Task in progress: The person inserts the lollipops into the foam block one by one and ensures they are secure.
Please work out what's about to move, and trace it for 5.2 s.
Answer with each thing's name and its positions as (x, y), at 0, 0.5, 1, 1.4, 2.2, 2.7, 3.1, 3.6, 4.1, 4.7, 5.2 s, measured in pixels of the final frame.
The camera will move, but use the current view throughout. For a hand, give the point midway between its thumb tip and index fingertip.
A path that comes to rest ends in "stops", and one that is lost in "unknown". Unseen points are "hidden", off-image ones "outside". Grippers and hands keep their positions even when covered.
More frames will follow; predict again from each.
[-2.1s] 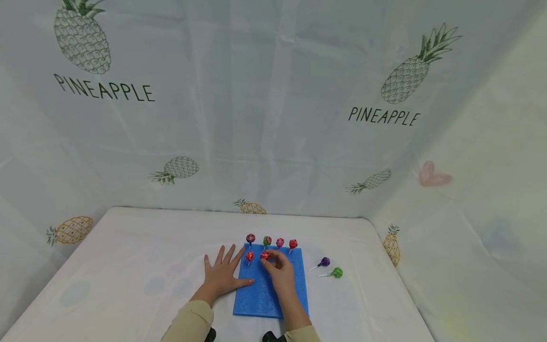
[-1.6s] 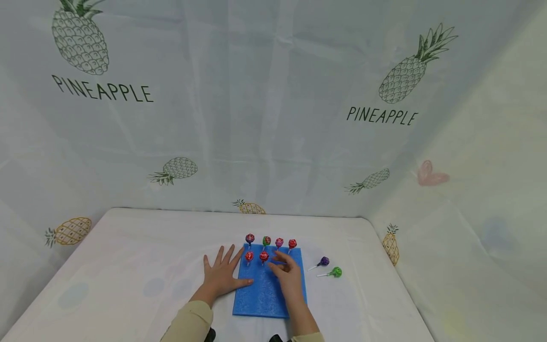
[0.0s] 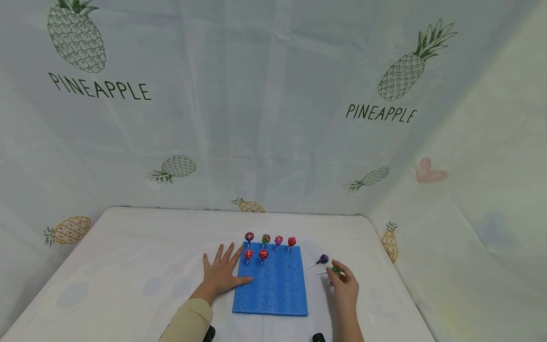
purple lollipop: (322, 259) (322, 259) (322, 259) (322, 260) (321, 263) (320, 262) (320, 260) (312, 256) (297, 258) (293, 265) (292, 268)
right hand: (334, 269) (332, 267) (325, 263) (322, 262) (323, 267) (321, 265) (321, 264) (315, 257) (302, 259) (289, 267) (287, 271)

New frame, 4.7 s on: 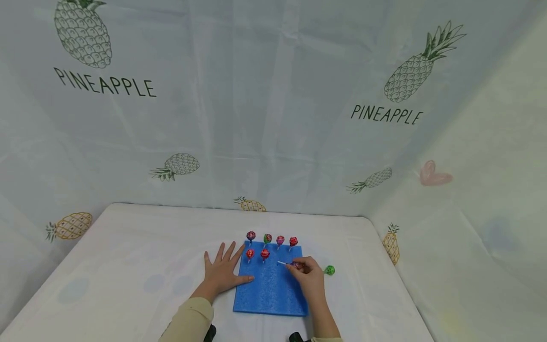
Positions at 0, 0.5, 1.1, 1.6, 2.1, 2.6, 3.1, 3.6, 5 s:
purple lollipop: (295, 265) (293, 269) (290, 263) (286, 257) (284, 255) stops
right hand: (291, 268) (289, 271) (286, 264) (282, 258) (280, 257) (279, 257) (278, 256) (277, 258) (295, 265)

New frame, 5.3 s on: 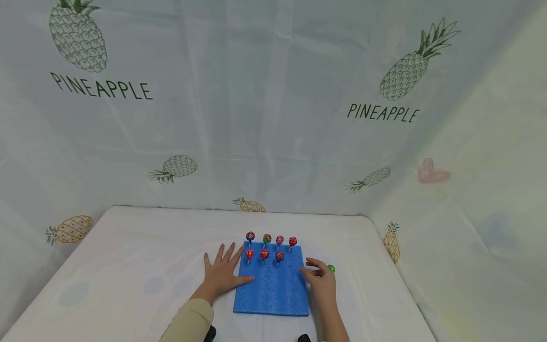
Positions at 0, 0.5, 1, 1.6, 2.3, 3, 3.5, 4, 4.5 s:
green lollipop: (331, 269) (331, 269) (330, 270) (329, 270) (329, 270) (330, 272) (322, 266) (309, 261) (304, 256)
right hand: (305, 268) (322, 273) (329, 272) (330, 273) (328, 275) (330, 275) (322, 268) (311, 262) (307, 258)

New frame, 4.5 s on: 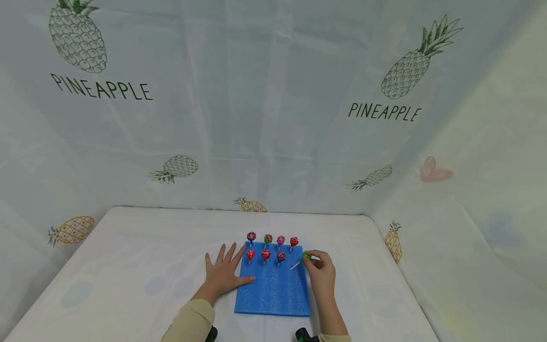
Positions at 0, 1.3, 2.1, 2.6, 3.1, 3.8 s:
green lollipop: (305, 256) (305, 257) (298, 256) stops
right hand: (308, 258) (306, 259) (298, 257) (294, 258) stops

